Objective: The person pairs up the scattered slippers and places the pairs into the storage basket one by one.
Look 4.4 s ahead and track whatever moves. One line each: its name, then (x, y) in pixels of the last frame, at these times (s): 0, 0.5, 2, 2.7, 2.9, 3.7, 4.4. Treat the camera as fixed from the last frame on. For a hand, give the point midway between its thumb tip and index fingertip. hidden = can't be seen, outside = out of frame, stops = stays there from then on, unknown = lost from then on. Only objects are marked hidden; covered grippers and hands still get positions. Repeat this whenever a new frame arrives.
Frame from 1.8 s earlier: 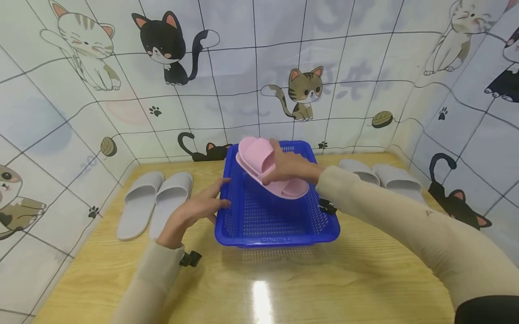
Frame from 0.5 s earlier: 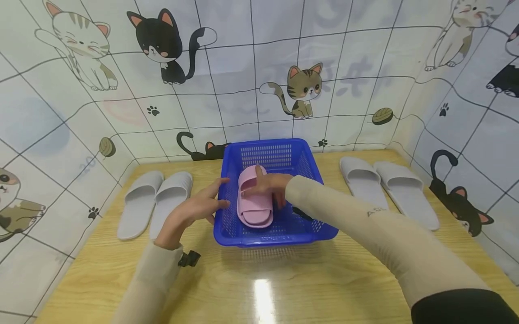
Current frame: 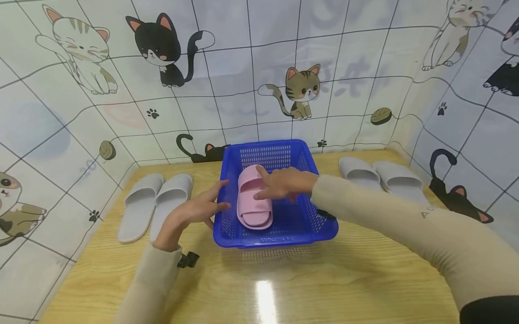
white ribbed slipper: (170, 204) (170, 204) (170, 204) (185, 206) (184, 207) (185, 193) (190, 157)
white ribbed slipper: (360, 176) (360, 176) (360, 176) (356, 191) (351, 190) (350, 182) (358, 151)
left hand: (232, 192) (227, 182) (184, 188) (188, 192) (187, 193) (180, 174) (174, 155)
right hand: (259, 180) (295, 162) (364, 164) (355, 173) (352, 171) (353, 163) (366, 141)

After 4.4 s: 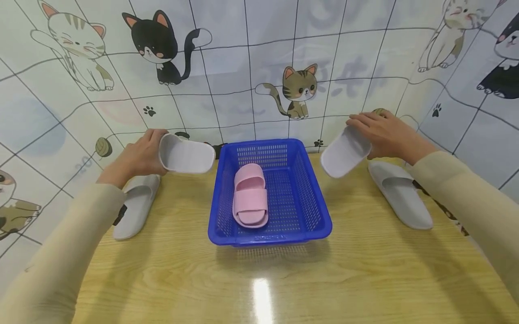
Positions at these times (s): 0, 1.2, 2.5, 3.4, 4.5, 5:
white ribbed slipper: (186, 155) (219, 153) (234, 162) (238, 159) (241, 161) (243, 161)
white ribbed slipper: (346, 151) (315, 150) (305, 157) stops
left hand: (170, 152) (202, 158) (216, 165) (218, 164) (222, 165) (224, 166)
right hand: (361, 141) (341, 150) (333, 157) (332, 156) (328, 158) (325, 159)

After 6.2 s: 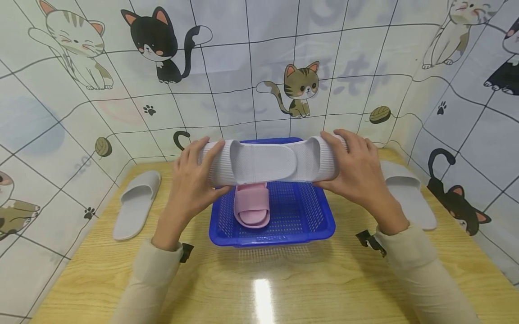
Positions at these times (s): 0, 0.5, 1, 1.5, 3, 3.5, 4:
white ribbed slipper: (249, 163) (252, 164) (255, 166) (259, 167) stops
left hand: (230, 168) (233, 170) (237, 170) (241, 172) (244, 174) stops
right hand: (322, 162) (320, 163) (316, 165) (314, 167) stops

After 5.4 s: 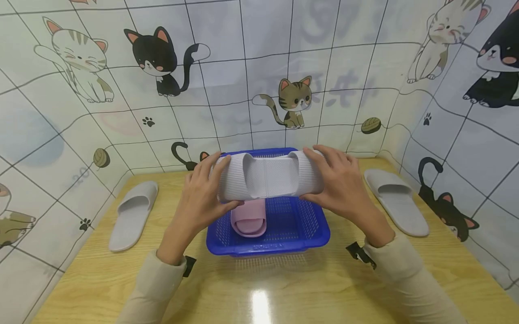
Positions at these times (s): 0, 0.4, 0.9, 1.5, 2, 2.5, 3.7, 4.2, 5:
left hand: (238, 183) (239, 182) (239, 182) (241, 182) (241, 182) (242, 183) (245, 183) (246, 184) (250, 185)
right hand: (307, 176) (307, 175) (307, 176) (305, 176) (304, 177) (303, 177) (300, 179) (298, 181) (295, 183)

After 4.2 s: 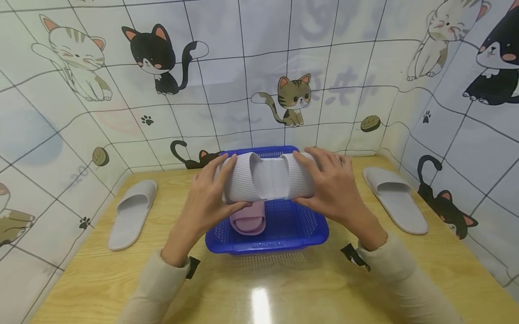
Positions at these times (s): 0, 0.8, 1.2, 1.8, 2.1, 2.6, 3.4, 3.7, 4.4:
white ribbed slipper: (296, 176) (295, 177) (293, 178) (291, 183) (291, 184) (291, 185) (291, 183) (293, 181) (298, 176)
left hand: (245, 182) (249, 183) (252, 185) (256, 187) (258, 188) (260, 188) (256, 186) (245, 173) (214, 166)
right hand: (297, 179) (294, 182) (292, 184) (288, 188) (288, 189) (288, 189) (289, 188) (290, 186) (297, 178)

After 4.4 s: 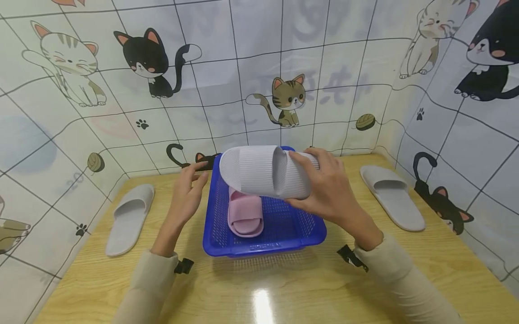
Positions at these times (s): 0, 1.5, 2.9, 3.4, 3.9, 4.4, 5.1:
white ribbed slipper: (259, 170) (268, 156) (272, 151) (270, 162) (272, 180) (274, 185) (275, 192)
white ribbed slipper: (294, 176) (301, 177) (281, 192) (282, 198) (283, 209) (283, 210) (282, 214)
left hand: (210, 168) (222, 186) stops
right hand: (292, 179) (297, 177) (273, 172) (272, 176) (273, 189) stops

